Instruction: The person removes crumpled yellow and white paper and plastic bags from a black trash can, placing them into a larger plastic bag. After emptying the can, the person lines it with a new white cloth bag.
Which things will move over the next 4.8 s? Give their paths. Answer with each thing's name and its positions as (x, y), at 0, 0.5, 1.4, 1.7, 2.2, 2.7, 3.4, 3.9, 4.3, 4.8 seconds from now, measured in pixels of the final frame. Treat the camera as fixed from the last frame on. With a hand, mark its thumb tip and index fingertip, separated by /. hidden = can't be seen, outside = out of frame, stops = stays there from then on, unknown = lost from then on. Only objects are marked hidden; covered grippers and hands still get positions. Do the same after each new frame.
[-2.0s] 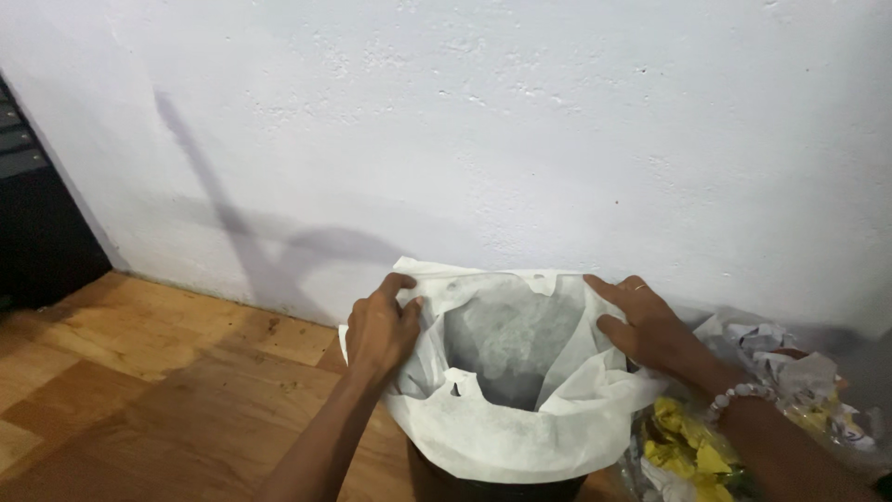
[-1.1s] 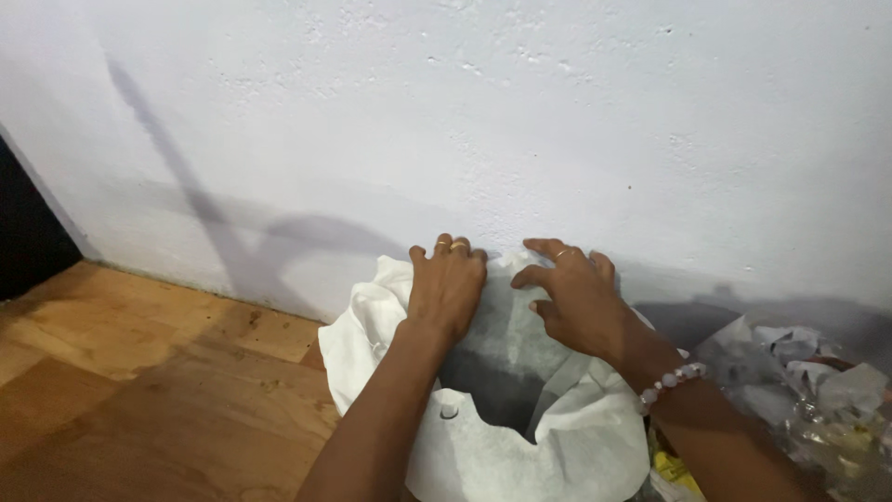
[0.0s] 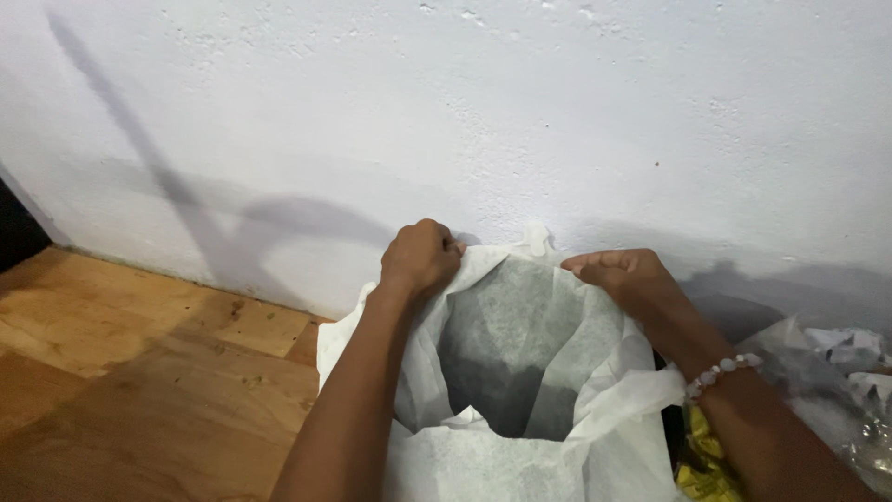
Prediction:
white cloth bag: (502, 379) (504, 385) (509, 405) (515, 413) (530, 412) (533, 426) (530, 429) (525, 457) (518, 414) (526, 398)
left hand: (461, 248)/(452, 250) (441, 250)/(426, 266) (401, 311)/(391, 283) (550, 444)/(503, 399) outside/(552, 498) outside outside outside/(435, 476) (427, 389)/(394, 318) (363, 328)/(352, 313)
right hand: (581, 276)/(568, 276) (583, 276)/(605, 313) (655, 366)/(637, 297) (622, 437)/(584, 375) outside/(662, 461) outside/(706, 488) outside outside outside/(455, 439) (432, 499)/(433, 455)

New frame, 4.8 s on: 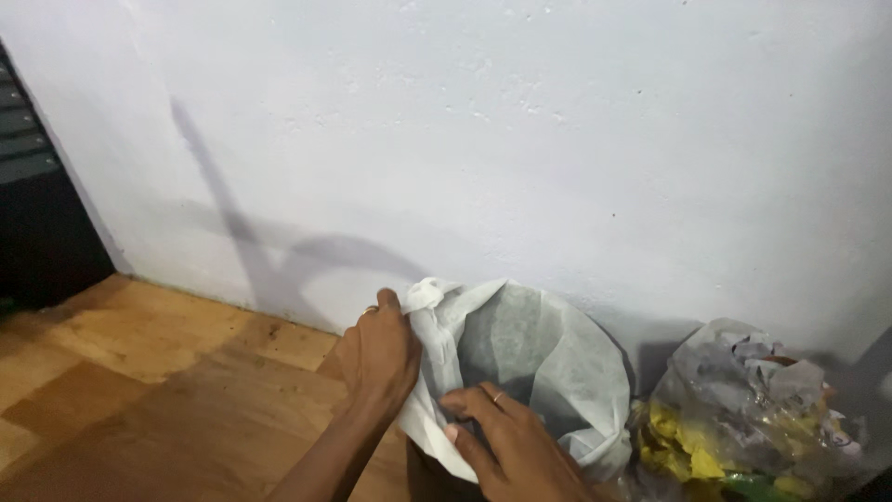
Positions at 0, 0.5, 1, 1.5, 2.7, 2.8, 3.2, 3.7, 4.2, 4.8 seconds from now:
white cloth bag: (516, 370) (508, 378) (509, 380) (509, 379) (510, 368) (512, 366) (516, 371) (509, 373) (499, 366) (497, 380)
black trash can: (446, 484) (446, 484) (446, 484) (446, 484) hidden hidden hidden hidden hidden (497, 428)
left hand: (401, 323)/(392, 313) (394, 325)/(382, 346) (384, 342)/(369, 349) (386, 344)/(388, 341) (437, 281)/(434, 284) (441, 277)/(434, 278) (435, 282)/(427, 288) (416, 323)/(422, 320) (447, 313)/(455, 302) (467, 418)/(463, 372)
right hand: (451, 425)/(451, 406) (429, 438)/(424, 405) (434, 447)/(426, 438) (440, 445)/(432, 431) (426, 435)/(442, 455) (427, 432)/(441, 451) (441, 413)/(450, 440) (426, 425)/(432, 406) (440, 435)/(438, 415) (533, 454)/(523, 372)

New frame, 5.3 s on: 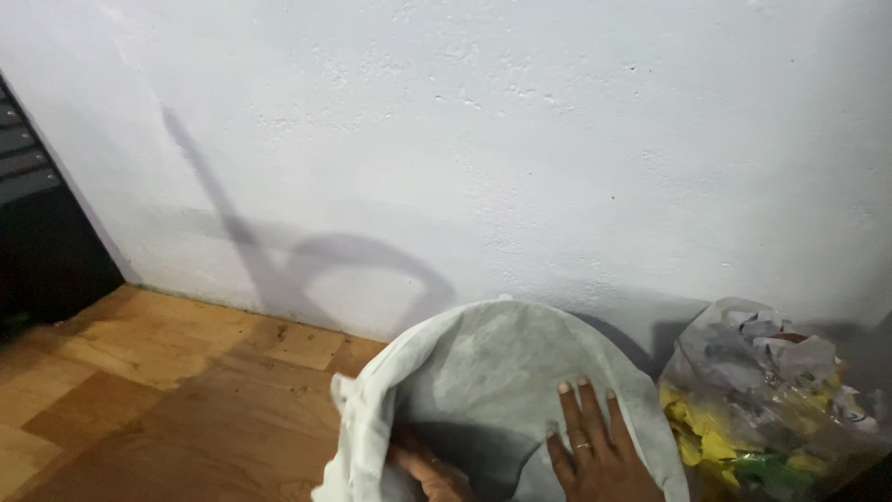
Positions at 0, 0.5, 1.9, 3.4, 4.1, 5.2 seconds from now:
white cloth bag: (505, 407) (502, 404) (494, 395) (522, 448) (522, 440) (517, 434)
black trash can: (502, 446) (502, 448) (499, 442) outside (524, 500) (511, 493)
left hand: (457, 481)/(451, 433) (487, 430)/(484, 392) (481, 479)/(469, 458) (477, 497)/(471, 461) (473, 487)/(468, 461) (497, 452)/(497, 375)
right hand: (555, 466)/(548, 427) (547, 468)/(537, 428) (541, 491)/(528, 469) (553, 499)/(502, 430) outside/(538, 461) (508, 454)/(500, 368)

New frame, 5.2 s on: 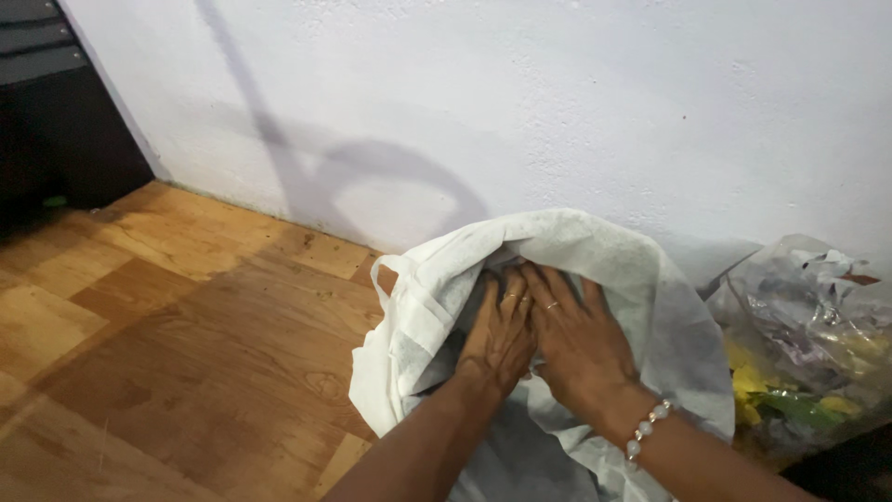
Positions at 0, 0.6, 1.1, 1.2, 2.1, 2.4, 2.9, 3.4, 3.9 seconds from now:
white cloth bag: (544, 356) (521, 330) (530, 292) (528, 292) (530, 275) (530, 275) (539, 280) (553, 282) (543, 277)
black trash can: (541, 402) (525, 399) (519, 407) (518, 406) (528, 404) stops
left hand: (519, 373)/(527, 299) (521, 354)/(519, 283) (518, 307)/(514, 294) (516, 298)/(513, 290) (577, 314)/(550, 333) (558, 389)/(548, 359) (576, 382)/(566, 353) (489, 369)/(507, 326) (517, 354)/(504, 335)
right hand: (535, 371)/(535, 289) (539, 380)/(538, 297) (555, 351)/(541, 300) (553, 341)/(543, 295) (561, 384)/(549, 360) (576, 377)/(563, 356) (594, 376)/(591, 353) (537, 393)/(525, 333) (574, 353)/(544, 338)

